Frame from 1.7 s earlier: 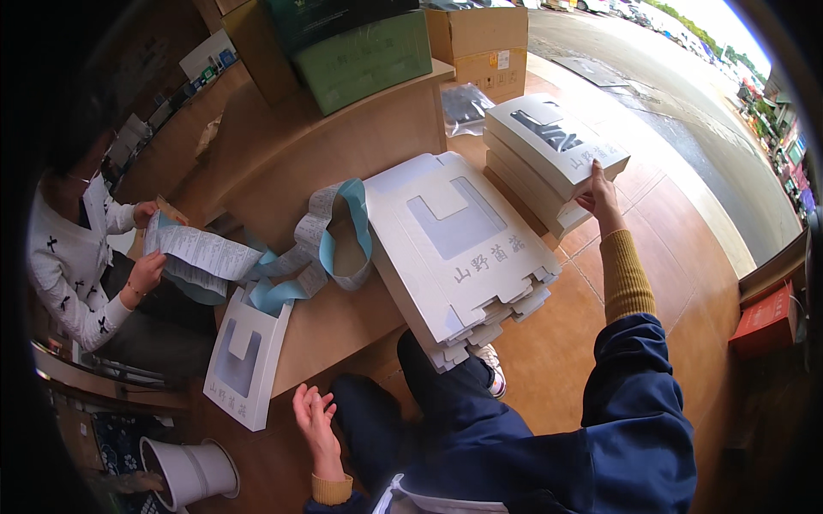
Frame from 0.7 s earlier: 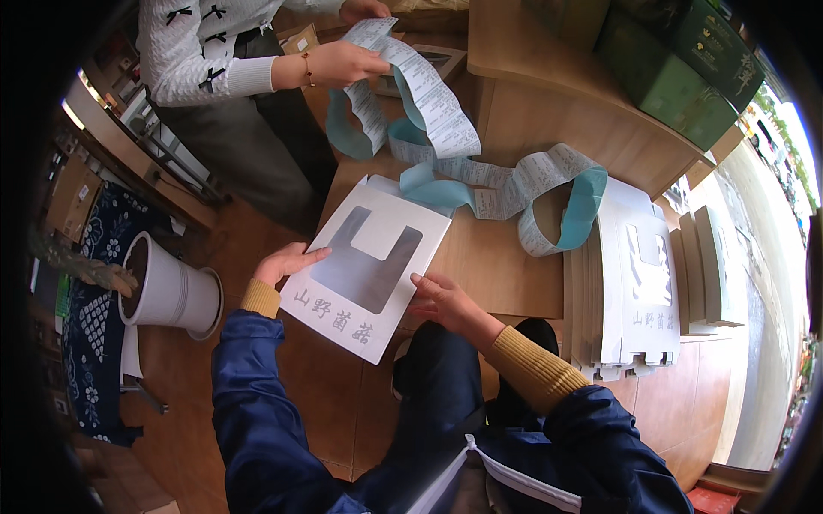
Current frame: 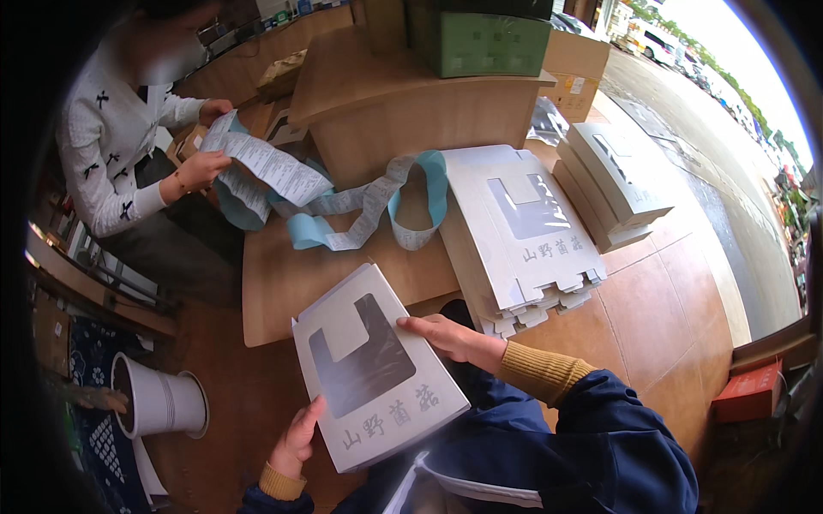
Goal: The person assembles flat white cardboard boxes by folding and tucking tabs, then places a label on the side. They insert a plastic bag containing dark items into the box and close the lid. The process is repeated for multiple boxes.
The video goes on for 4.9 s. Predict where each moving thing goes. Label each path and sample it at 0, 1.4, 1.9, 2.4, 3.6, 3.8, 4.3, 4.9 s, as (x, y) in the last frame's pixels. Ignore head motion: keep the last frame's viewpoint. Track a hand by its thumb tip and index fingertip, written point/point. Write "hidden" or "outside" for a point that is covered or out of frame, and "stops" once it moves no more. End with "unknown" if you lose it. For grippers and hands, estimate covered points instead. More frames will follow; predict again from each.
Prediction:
white windowed cardboard box: (375, 366) (299, 335) (361, 317) (413, 332) (415, 389) (418, 390) (408, 405) (406, 410)
clear plastic bag of dark items: (548, 122) (552, 121) (608, 73) (626, 109) (427, 210) (435, 204) (442, 206) (434, 218)
left hand: (318, 397)/(339, 392) (268, 398)/(254, 395) (313, 359)/(293, 345) (364, 358)/(353, 334) (358, 350)/(332, 304) (348, 333)/(324, 290) (326, 347)/(299, 305) (310, 353)/(312, 320)
right hand: (398, 316)/(397, 338) (540, 127)/(538, 124) (618, 69)/(618, 63) (715, 141)/(725, 122) (561, 88)/(541, 87) (558, 85)/(546, 83) (572, 76)/(559, 64) (562, 80)/(545, 68)

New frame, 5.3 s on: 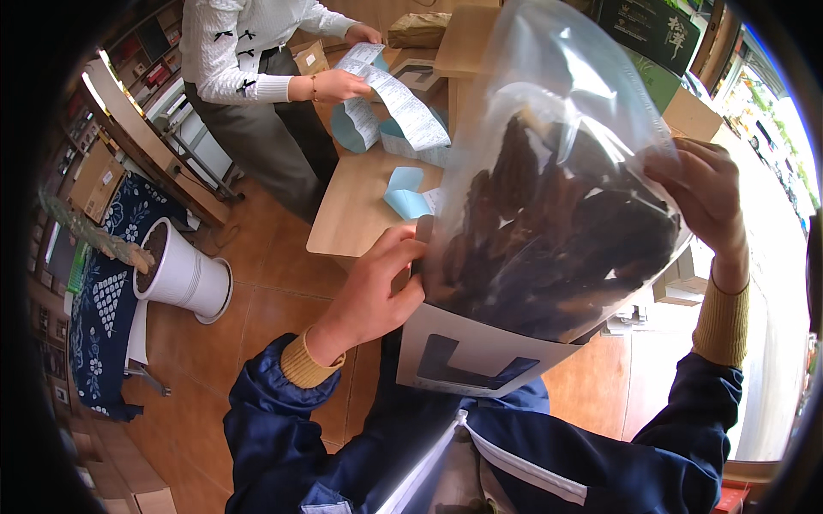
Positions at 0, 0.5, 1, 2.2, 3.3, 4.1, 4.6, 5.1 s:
white windowed cardboard box: (478, 350) (487, 329) (483, 331) (501, 337) (495, 311) (512, 310) (513, 307) (523, 305)
clear plastic bag of dark items: (556, 218) (459, 295) (478, 295) (490, 305) (484, 288) hidden hidden hidden
left hand: (412, 281)/(423, 238) (421, 276)/(410, 225) (426, 274)/(427, 217) (439, 261)/(444, 242) (408, 262)/(421, 249) (436, 318)/(446, 286) (430, 303)/(442, 275) (447, 311)/(457, 288)
right hand: (648, 178)/(648, 159) (514, 320)/(513, 314) (479, 361)/(469, 291) (566, 339)/(562, 317) (559, 284)/(557, 268) (552, 333)/(540, 292) (559, 318)/(543, 288) (557, 324)/(544, 297)

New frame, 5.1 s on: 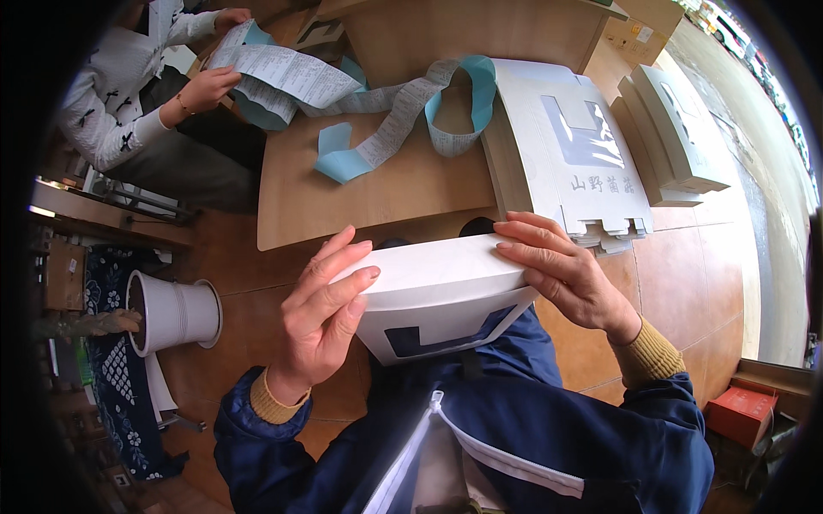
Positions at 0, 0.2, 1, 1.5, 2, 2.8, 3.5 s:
white windowed cardboard box: (441, 302) (442, 303) (433, 305) (401, 290) (371, 260) (712, 107) (723, 137)
clear plastic bag of dark items: hidden hidden hidden (404, 322) (374, 266) (708, 98) hidden
left hand: (372, 306)/(377, 274) (393, 328)/(381, 274) (397, 311)/(381, 273) (356, 264)/(351, 222) (289, 217)/(292, 212) (287, 221)/(295, 208) (407, 290)/(407, 278)
right hand: (524, 281)/(498, 251) (514, 306)/(499, 253) (495, 290)/(482, 257) (510, 289)/(510, 190) (460, 292)/(455, 272) (728, 153)/(712, 151) (680, 313)/(665, 290)

